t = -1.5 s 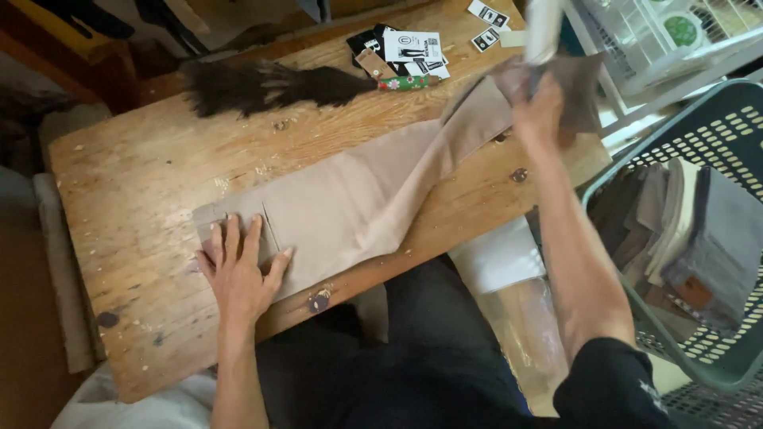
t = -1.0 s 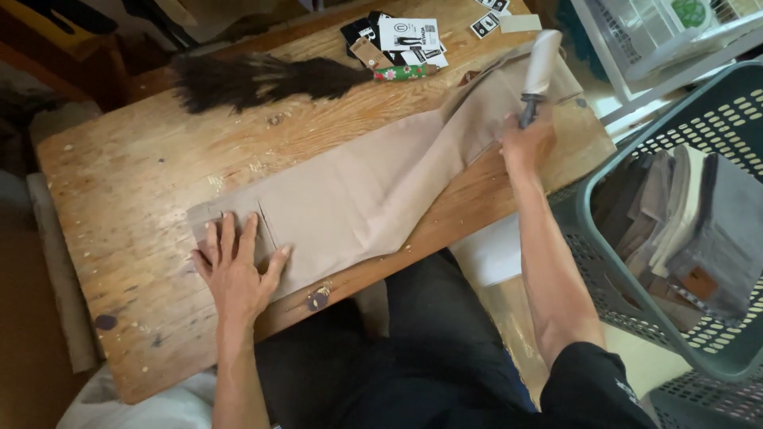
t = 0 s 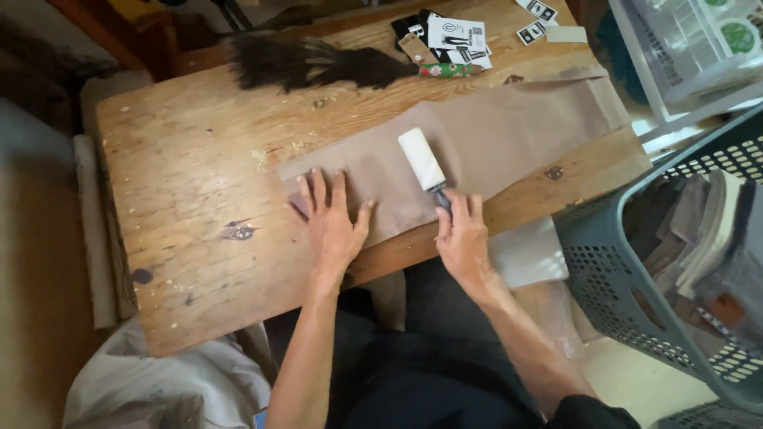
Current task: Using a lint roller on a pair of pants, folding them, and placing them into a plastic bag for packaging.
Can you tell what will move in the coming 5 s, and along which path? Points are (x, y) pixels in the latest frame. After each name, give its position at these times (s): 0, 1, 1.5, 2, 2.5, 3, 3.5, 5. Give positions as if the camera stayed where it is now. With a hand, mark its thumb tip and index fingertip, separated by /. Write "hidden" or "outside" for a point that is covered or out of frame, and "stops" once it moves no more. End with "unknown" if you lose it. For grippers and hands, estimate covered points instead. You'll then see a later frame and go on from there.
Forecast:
beige pants: (459, 149) (449, 165) stops
white lint roller with gray handle: (427, 170) (310, 192) (330, 202) (382, 184) (443, 177) (473, 196) (477, 210) (331, 244)
left hand: (371, 207)/(340, 174) (322, 261)/(314, 246) (320, 261)/(312, 245) (321, 262)/(313, 246) (320, 262)/(313, 246) (325, 265)/(316, 246) (324, 263)/(314, 245) (229, 268)/(203, 251)
right hand: (441, 209)/(443, 192) (331, 228)/(326, 212) (357, 245)/(347, 224) (396, 233)/(399, 227) (442, 221)/(447, 208) (472, 235)/(478, 220) (476, 253)/(480, 242) (364, 256)/(372, 255)

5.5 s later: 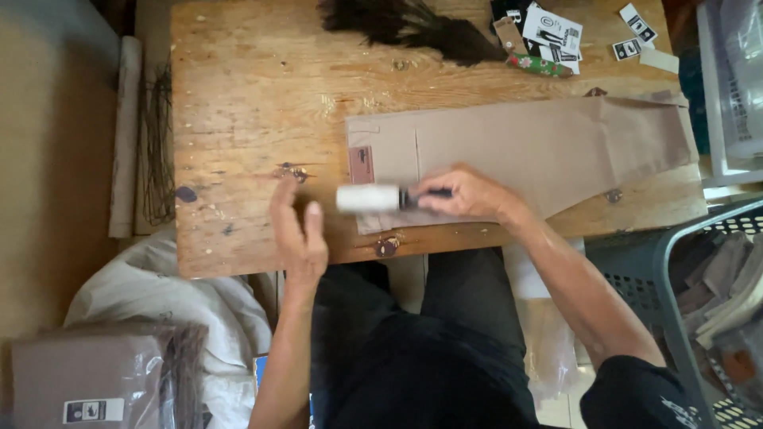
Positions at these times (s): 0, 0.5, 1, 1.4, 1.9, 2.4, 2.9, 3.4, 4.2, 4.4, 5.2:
beige pants: (519, 157) (519, 157) (519, 157) (519, 157) (519, 157) (519, 157) (519, 157) (519, 157) (519, 157) (519, 157) (503, 165)
white lint roller with gray handle: (384, 198) (376, 139) (370, 165) (410, 155) (457, 161) (454, 190) (483, 210) (532, 220) (411, 177) (468, 147) (437, 173)
left hand: (311, 204)/(291, 179) (375, 228)/(367, 225) (375, 229)/(367, 224) (385, 233)/(379, 200) (393, 222)/(377, 206) (395, 219)/(377, 210) (396, 219)/(377, 211) (397, 220)/(384, 208) (385, 220)/(379, 209) (387, 220)/(379, 210) (411, 209)/(405, 166)
right hand: (418, 205)/(412, 198) (407, 155)/(406, 149) (396, 191)/(395, 187) (429, 199)/(434, 190) (466, 211)/(468, 208) (458, 243)/(457, 239) (471, 261)/(476, 260) (520, 261)/(527, 272) (433, 221)/(436, 221) (478, 189)/(481, 189) (458, 213)/(452, 205)

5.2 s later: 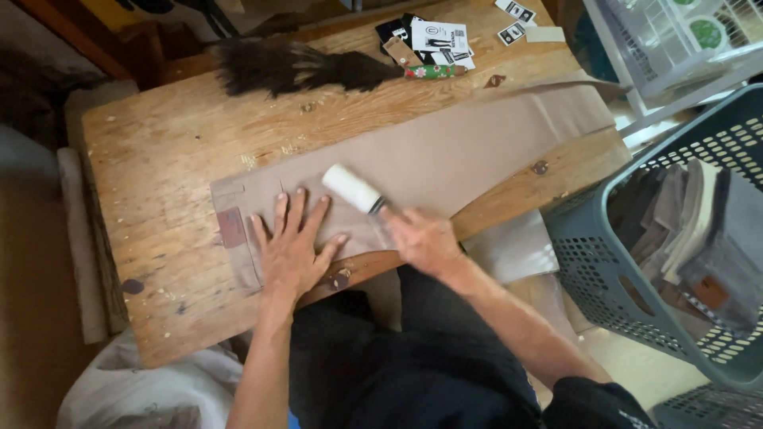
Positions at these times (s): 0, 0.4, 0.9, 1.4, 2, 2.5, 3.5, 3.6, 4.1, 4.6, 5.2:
beige pants: (423, 170) (418, 173) (414, 178) (414, 178) (414, 178) (414, 178) (404, 186) (392, 188) (374, 202) stops
white lint roller with gray handle: (362, 197) (398, 169) (395, 223) (414, 247) (466, 170) (444, 137) (448, 138) (404, 163) (450, 147) (511, 160) (490, 195)
left hand: (343, 238)/(328, 199) (351, 239)/(324, 197) (353, 239)/(320, 196) (345, 235)/(320, 197) (341, 238)/(323, 201) (342, 239)/(310, 195) (402, 219)/(375, 176) (380, 229)/(356, 184) (357, 246)/(328, 199) stops
right hand: (393, 228)/(386, 221) (416, 209)/(417, 206) (420, 255)/(426, 258) (439, 274)/(444, 274) (473, 209)/(477, 202) (447, 172)/(455, 164) (451, 176)/(455, 166) (422, 202)/(422, 189) (452, 192)/(454, 186) (501, 193)/(510, 192) (494, 246)/(494, 240)

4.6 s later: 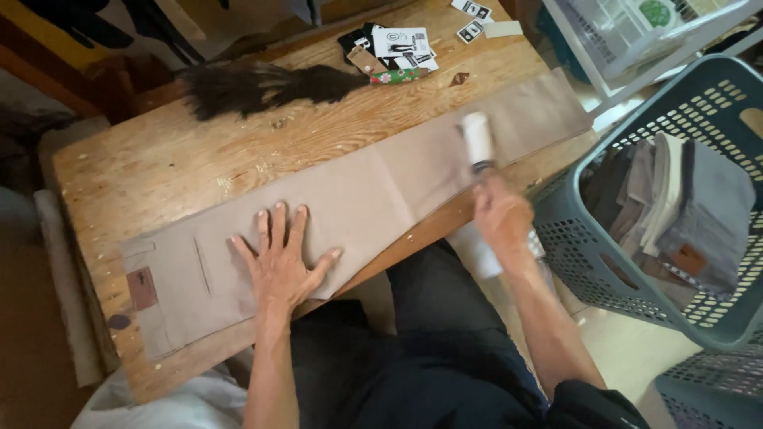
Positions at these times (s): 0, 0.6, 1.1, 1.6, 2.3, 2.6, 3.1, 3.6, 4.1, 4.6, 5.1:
beige pants: (346, 211) (346, 211) (346, 211) (346, 211) (354, 213) (344, 218) (284, 248) (285, 239) stops
white lint roller with gray handle: (479, 151) (463, 188) (479, 180) (472, 148) (445, 134) (431, 138) (362, 180) (364, 194) (379, 228) (375, 238) (407, 196)
left hand: (336, 253)/(303, 209) (335, 254)/(304, 210) (334, 257)/(305, 211) (333, 261)/(303, 211) (401, 214)/(379, 174) (397, 228)/(380, 187) (319, 266)/(301, 224) (330, 238)/(300, 203) (329, 237)/(304, 205) (329, 243)/(304, 206) (369, 236)/(341, 196)
right hand: (474, 185)/(483, 183) (473, 237)/(473, 232) (471, 220)/(481, 208) (472, 184)/(473, 172) (449, 171)/(452, 152) (437, 174)/(438, 157) (389, 215)/(393, 221) (398, 232)/(386, 220) (400, 263)/(407, 268) (403, 267)/(398, 263) (428, 236)/(438, 235)

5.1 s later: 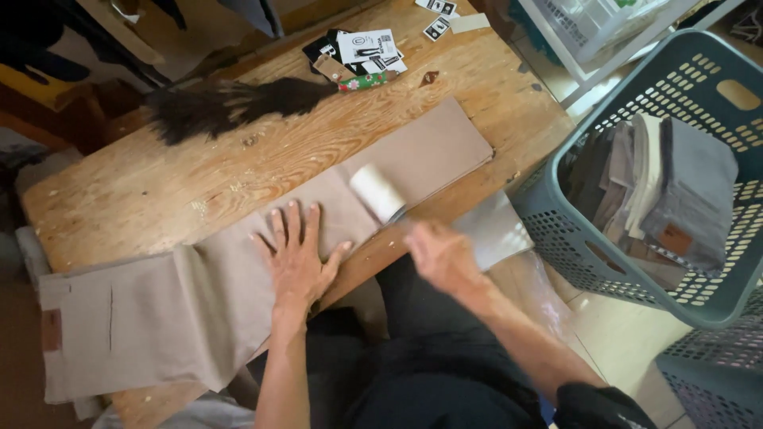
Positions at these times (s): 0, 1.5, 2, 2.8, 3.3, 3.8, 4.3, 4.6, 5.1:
white lint roller with gray handle: (384, 203) (441, 121) (358, 173) (483, 124) (486, 144) (487, 102) (359, 162) (444, 121) (457, 111)
left hand: (347, 248)/(315, 209) (350, 247)/(293, 211) (350, 253)/(280, 205) (351, 246)/(285, 206) (351, 250)/(286, 207) (351, 249)/(291, 206) (327, 269)/(301, 214) (297, 251)/(299, 228) (235, 264)/(190, 255)
right hand: (408, 241)/(418, 238) (449, 161)/(454, 155) (389, 207)/(392, 211) (485, 158)/(491, 157) (491, 180)/(499, 182) (480, 148)/(488, 151) (374, 217)/(382, 210) (447, 162)/(460, 138) (460, 150)/(475, 124)

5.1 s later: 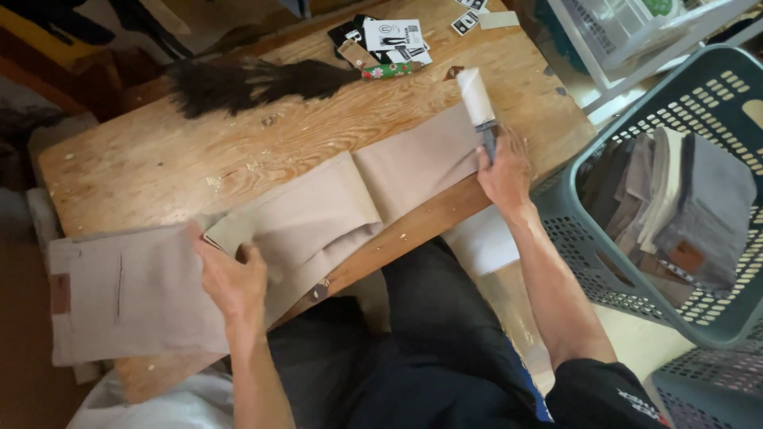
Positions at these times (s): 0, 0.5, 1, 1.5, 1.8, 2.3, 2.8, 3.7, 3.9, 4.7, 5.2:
beige pants: (274, 250) (276, 245) (274, 246) (274, 246) (274, 246) (274, 246) (274, 246) (274, 246) (274, 246) (283, 241) (315, 218)
white lint roller with gray handle: (480, 110) (475, 113) (437, 139) (400, 192) (498, 139) (540, 148) (469, 136) (393, 183) (449, 166) (533, 129) (482, 91)
left hand: (247, 244)/(203, 230) (365, 216)/(341, 178) (365, 220)/(337, 180) (366, 219)/(337, 180) (365, 221)/(337, 181) (364, 219)/(337, 182) (364, 220)/(337, 182) (363, 219)/(336, 182) (364, 218)/(336, 181) (371, 217)/(347, 177) (403, 193)/(383, 153)
right hand: (479, 150)/(498, 125) (479, 157)/(497, 143) (454, 179)/(455, 177) (422, 220)/(418, 215) (498, 178)/(505, 170) (536, 181)/(539, 174) (480, 175)/(483, 173) (414, 215)/(414, 210) (464, 210)/(460, 198) (501, 171)/(529, 163) (479, 130)/(496, 108)

